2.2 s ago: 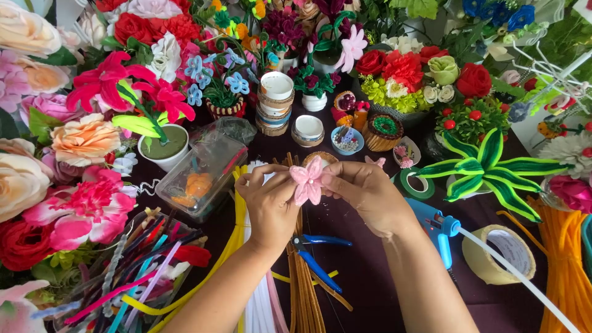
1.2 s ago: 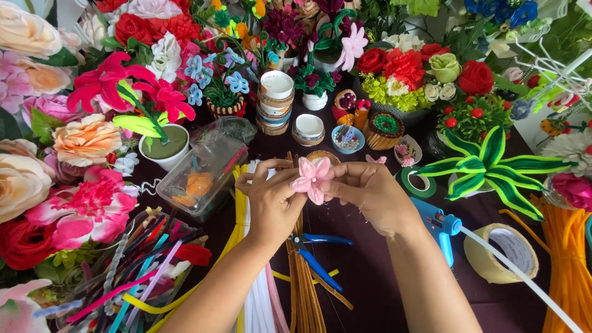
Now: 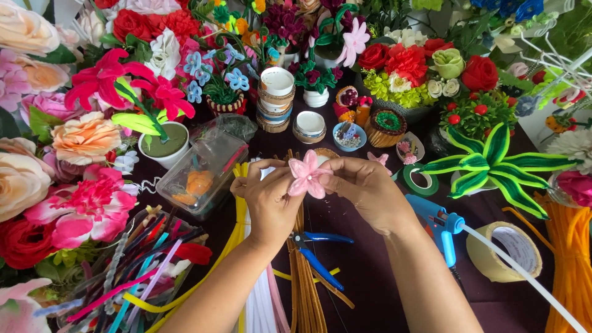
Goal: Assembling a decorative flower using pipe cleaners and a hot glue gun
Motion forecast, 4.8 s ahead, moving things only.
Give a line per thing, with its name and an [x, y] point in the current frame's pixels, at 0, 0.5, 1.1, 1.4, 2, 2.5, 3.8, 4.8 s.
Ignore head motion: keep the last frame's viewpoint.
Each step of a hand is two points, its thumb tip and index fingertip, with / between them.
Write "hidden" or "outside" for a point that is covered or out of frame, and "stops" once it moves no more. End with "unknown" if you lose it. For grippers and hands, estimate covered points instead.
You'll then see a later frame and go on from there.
pink pipe-cleaner flower: [309, 176] [313, 172] [335, 201] [338, 206] [326, 193] [335, 197] [332, 201] [330, 192]
blue hot glue gun: [438, 222] [438, 222] [438, 222] [438, 222] [438, 222] [438, 222] [438, 222] [467, 199]
small pearl bead: [310, 178] [316, 173] hidden hidden hidden hidden [363, 229] [381, 219]
left hand: [307, 176]/[307, 179] [307, 175]/[309, 173] [330, 198]/[330, 206] [331, 204]/[329, 211] [325, 194]/[321, 199] [328, 199]/[329, 199] [331, 209]/[333, 199] [324, 203]/[327, 190]
right hand: [315, 178]/[312, 173] [325, 180]/[324, 155] [330, 179]/[327, 178] [326, 193]/[329, 205] [362, 177]/[366, 183] [374, 212]/[373, 202] [366, 231]/[363, 218] [458, 215]/[439, 210]

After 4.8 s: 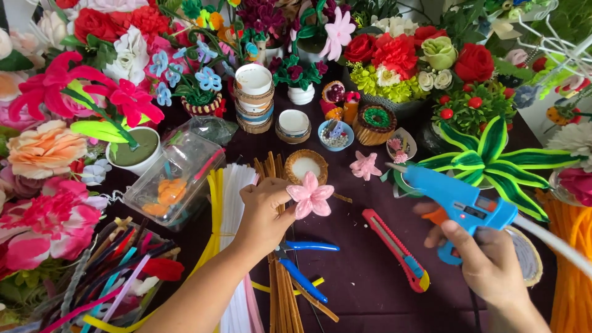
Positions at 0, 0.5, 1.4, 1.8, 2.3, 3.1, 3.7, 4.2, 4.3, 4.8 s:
blue hot glue gun: [457, 202] [373, 228] [369, 226] [371, 225] [370, 224] [369, 228] [366, 228] [383, 215] [390, 207] [398, 204]
right hand: [447, 220]/[427, 215] [375, 252]/[359, 236] [374, 250]/[363, 243] [373, 246]/[365, 251] [372, 245]/[366, 251] [372, 253]/[368, 234] [371, 254]/[369, 239] [384, 235]/[369, 242] [397, 223]/[368, 242] [409, 224]/[378, 236]

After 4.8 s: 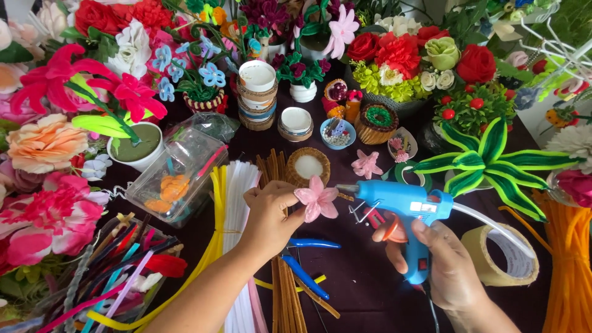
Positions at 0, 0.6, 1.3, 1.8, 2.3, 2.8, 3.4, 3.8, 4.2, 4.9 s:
blue hot glue gun: [405, 203] [379, 216] [438, 209] [428, 210] stops
small pearl bead: hidden hidden [368, 224] [368, 224] [368, 224] [354, 217] [335, 209] [323, 204] stops
left hand: [315, 211]/[315, 198] [309, 206]/[315, 197] [309, 206]/[312, 196] [306, 200]/[309, 197] [308, 199]/[309, 196] [313, 203]/[312, 200] [319, 209]/[320, 212] [320, 208]/[317, 218] [319, 213]/[321, 208] [322, 213]/[321, 206]
right hand: [414, 223]/[383, 235] [381, 236]/[374, 251] [438, 229]/[419, 221] [418, 225]/[434, 243] [428, 260]/[434, 261] [369, 222]/[368, 228] [336, 201]/[334, 200] [337, 197]/[330, 197] [360, 203]/[332, 203] [349, 203]/[329, 197]

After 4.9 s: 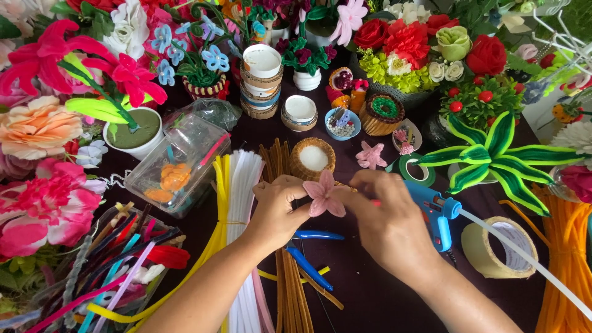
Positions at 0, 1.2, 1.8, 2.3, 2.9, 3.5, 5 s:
pink pipe-cleaner flower: [325, 194] [325, 199] [326, 179] [303, 105] [307, 113] stops
pink pipe-cleaner flower: [371, 155] [371, 155] [371, 155] [371, 155] [371, 155] [358, 137] [339, 212]
left hand: [327, 206]/[326, 198] [316, 195]/[321, 198] [328, 191]/[321, 181] [311, 179]/[314, 177] [302, 174]/[309, 185] [299, 171]/[303, 196] [329, 217]/[331, 199]
right hand: [357, 196]/[337, 189] [330, 200]/[350, 161] [340, 188]/[351, 156] [318, 109]/[326, 93] [382, 118]/[376, 122] [376, 130]/[363, 123] [422, 226]/[440, 237]

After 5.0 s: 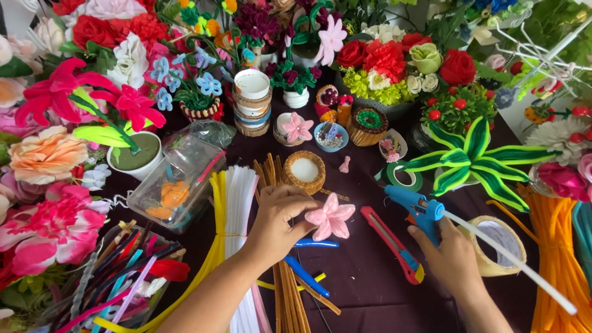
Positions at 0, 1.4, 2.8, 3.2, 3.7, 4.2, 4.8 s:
pink pipe-cleaner flower: [330, 218] [315, 199] [315, 199] [314, 199] [315, 200] [313, 196] [302, 186]
blue hot glue gun: [416, 206] [364, 234] [361, 234] [363, 236] [393, 226] [440, 210] [424, 212]
left hand: [321, 223]/[322, 206] [300, 206]/[305, 191] [301, 206]/[303, 192] [304, 205]/[303, 193] [304, 204]/[303, 193] [302, 205]/[300, 188] [293, 192]/[294, 182]
right hand: [412, 229]/[431, 239] [364, 258]/[372, 216] [365, 257]/[373, 218] [366, 258]/[373, 223] [390, 244]/[375, 240] [434, 226]/[432, 226] [419, 267]/[437, 257]

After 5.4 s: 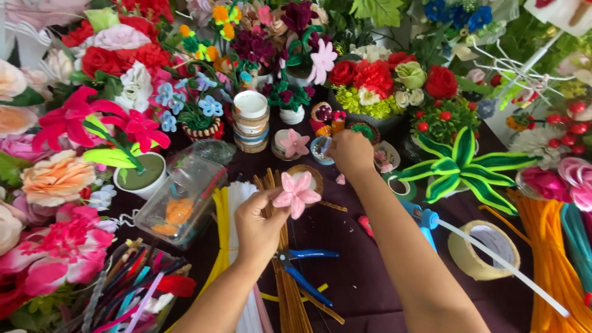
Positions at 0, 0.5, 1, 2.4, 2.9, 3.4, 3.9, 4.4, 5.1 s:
pink pipe-cleaner flower: [297, 194] [300, 195] [300, 195] [302, 195] [301, 195] [301, 200] [302, 199] [282, 183] [282, 183]
left hand: [293, 201]/[291, 191] [294, 201]/[294, 191] [293, 201]/[293, 192] [298, 204]/[295, 193] [300, 204]/[296, 194] [303, 205]/[299, 195] [307, 205]/[303, 197] [292, 196]/[291, 184] [288, 194]/[286, 182]
right hand: [330, 152]/[333, 152] [330, 149]/[331, 154] [329, 148]/[326, 147] [326, 151]/[328, 149] [316, 142]/[310, 138] [307, 190]/[292, 186] [309, 188]/[295, 186] [312, 184]/[304, 162] [312, 191]/[301, 161]

